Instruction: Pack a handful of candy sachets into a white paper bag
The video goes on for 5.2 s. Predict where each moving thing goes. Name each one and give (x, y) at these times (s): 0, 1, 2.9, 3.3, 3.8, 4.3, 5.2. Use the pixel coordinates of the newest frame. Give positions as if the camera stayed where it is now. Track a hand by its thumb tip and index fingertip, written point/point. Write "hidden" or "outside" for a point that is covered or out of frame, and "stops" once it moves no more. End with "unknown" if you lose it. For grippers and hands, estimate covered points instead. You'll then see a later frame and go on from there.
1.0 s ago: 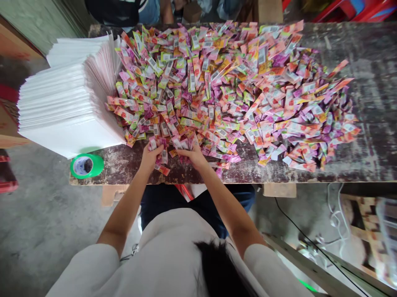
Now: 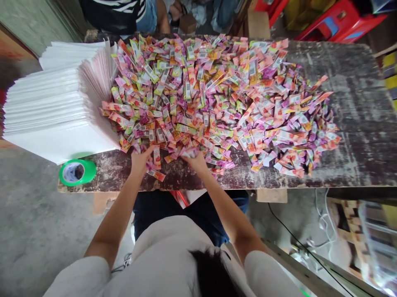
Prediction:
handful of candy sachets: (189, 153) (187, 95) (243, 117) (241, 134) (225, 121) (226, 125) (244, 149)
small bunch of candy sachets: (146, 154) (149, 117) (109, 127) (141, 152) (189, 137) (200, 119) (184, 132)
left hand: (154, 143)/(147, 149) (158, 117)/(154, 122) (112, 117)/(114, 122) (146, 140)/(144, 144) (187, 144)/(187, 139) (199, 125)/(201, 120) (190, 138)/(184, 137)
right hand: (181, 154)/(186, 154) (183, 101)/(180, 96) (228, 119)/(232, 120) (227, 133)/(233, 138) (214, 123)/(222, 121) (215, 127)/(222, 125) (228, 152)/(233, 148)

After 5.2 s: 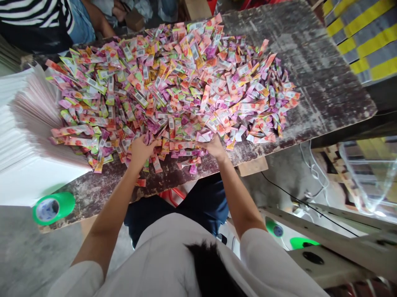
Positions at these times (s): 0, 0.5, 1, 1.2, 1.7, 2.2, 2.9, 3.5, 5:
handful of candy sachets: (206, 137) (193, 138) (211, 141) (213, 144) (180, 159) (172, 156) (177, 163) (181, 168) (229, 137)
small bunch of candy sachets: (148, 138) (154, 138) (134, 140) (125, 169) (132, 139) (159, 140) (155, 145) (139, 168) hidden
left hand: (155, 141)/(150, 141) (162, 140)/(156, 141) (146, 146)/(138, 140) (127, 157)/(125, 153) (147, 142)/(141, 141) (158, 145)/(156, 139) (159, 150)/(153, 143) (150, 166)/(145, 162) unknown
right hand: (192, 144)/(197, 138) (186, 144)/(190, 142) (199, 145)/(205, 148) (201, 145)/(206, 149) (169, 161)/(173, 163) (167, 161)/(171, 155) (171, 169)/(174, 164) (174, 174)/(175, 170) (210, 138)/(212, 137)

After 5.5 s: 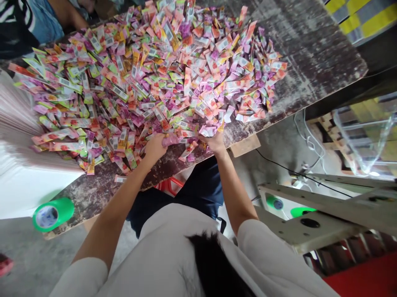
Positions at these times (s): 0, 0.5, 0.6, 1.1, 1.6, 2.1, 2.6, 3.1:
handful of candy sachets: (208, 132) (203, 149) (197, 154) (178, 165) (205, 157) (185, 133) (210, 124) (183, 165)
small bunch of candy sachets: (166, 140) (147, 156) (147, 155) (172, 153) (139, 166) (169, 143) (144, 146) (153, 180)
left hand: (165, 146)/(168, 138) (160, 160)/(157, 158) (161, 158)/(158, 155) (169, 155)/(170, 151) (146, 159)/(145, 161) (162, 147)/(166, 143) (147, 137)/(144, 135) (156, 172)/(155, 171)
right hand: (197, 136)/(202, 131) (199, 154)/(200, 147) (196, 159)/(195, 153) (184, 162)/(180, 162) (198, 154)/(196, 152) (192, 140)/(186, 128) (196, 125)/(200, 118) (176, 172)/(178, 166)

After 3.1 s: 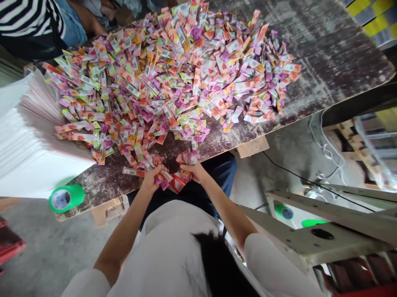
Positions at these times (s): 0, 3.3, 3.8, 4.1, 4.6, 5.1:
handful of candy sachets: (188, 159) (159, 167) (152, 164) (156, 162) (162, 167) (160, 160)
right hand: (181, 166)/(183, 160) (155, 186)/(154, 167) (147, 178)/(153, 169) (153, 177)/(154, 166) (158, 178)/(161, 167) (162, 167)/(165, 164)

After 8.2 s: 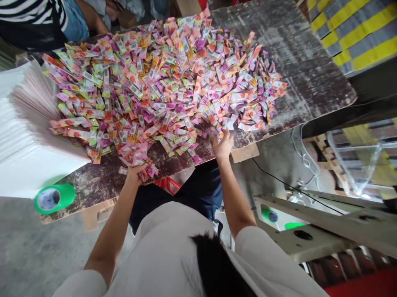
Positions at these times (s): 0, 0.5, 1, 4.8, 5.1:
handful of candy sachets: (139, 159) (144, 159) (149, 159) (169, 164) (168, 163)
white paper bag: (35, 174) (35, 174) (35, 174) outside (36, 180)
right hand: (212, 135)/(212, 131) (188, 139)/(183, 135) (162, 158)/(166, 159) (160, 172)/(167, 163) unknown

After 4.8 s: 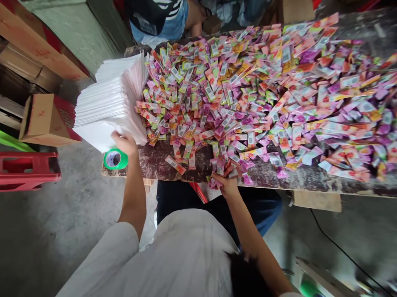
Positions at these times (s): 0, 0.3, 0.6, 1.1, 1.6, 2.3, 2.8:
handful of candy sachets: (223, 169) (221, 168) (219, 168) (210, 166) hidden hidden hidden
white paper bag: (110, 133) (141, 139) (183, 154) (185, 155) (186, 152) (223, 137) (216, 151)
left hand: (124, 137)/(116, 131) (159, 153)/(159, 144) (201, 166)/(203, 163) (204, 162)/(207, 160) (213, 162)/(219, 159) (202, 172)/(203, 170) (214, 177)/(208, 164)

